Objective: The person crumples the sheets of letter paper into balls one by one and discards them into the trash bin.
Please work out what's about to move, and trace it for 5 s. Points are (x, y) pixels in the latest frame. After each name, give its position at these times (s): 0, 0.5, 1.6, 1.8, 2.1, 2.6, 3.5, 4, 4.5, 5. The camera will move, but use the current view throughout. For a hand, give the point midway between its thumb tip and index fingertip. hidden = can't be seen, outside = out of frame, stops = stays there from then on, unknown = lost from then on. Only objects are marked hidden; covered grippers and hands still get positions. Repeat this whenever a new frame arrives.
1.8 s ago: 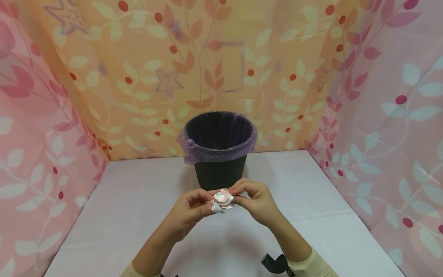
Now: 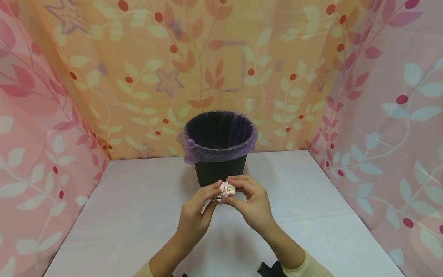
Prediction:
crumpled white paper ball: (225, 191) (215, 201) (217, 196) (220, 192) (219, 197) (219, 201) (219, 193) (220, 189) (221, 186) (221, 185)
left hand: (217, 195) (218, 196) (220, 194) (219, 194) (220, 198) (220, 201) (218, 193) (196, 169) (186, 145) (187, 134)

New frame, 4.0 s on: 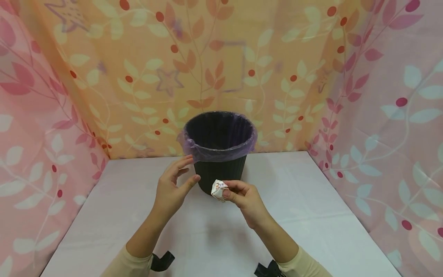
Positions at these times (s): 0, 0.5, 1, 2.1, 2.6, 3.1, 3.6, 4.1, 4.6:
crumpled white paper ball: (219, 189) (221, 186) (220, 185) (241, 161) (242, 134) (234, 118) (227, 105) (222, 104) (220, 107)
left hand: (195, 170) (186, 145) (187, 134) unknown
right hand: (220, 190) (222, 188) (222, 188) (243, 163) (244, 136) (235, 118) (226, 107) (222, 104) (220, 105)

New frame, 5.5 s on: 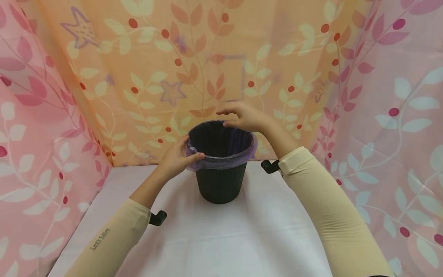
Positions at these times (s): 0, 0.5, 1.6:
left hand: (194, 144) (194, 144) (187, 155)
right hand: (219, 119) (226, 126) (248, 150)

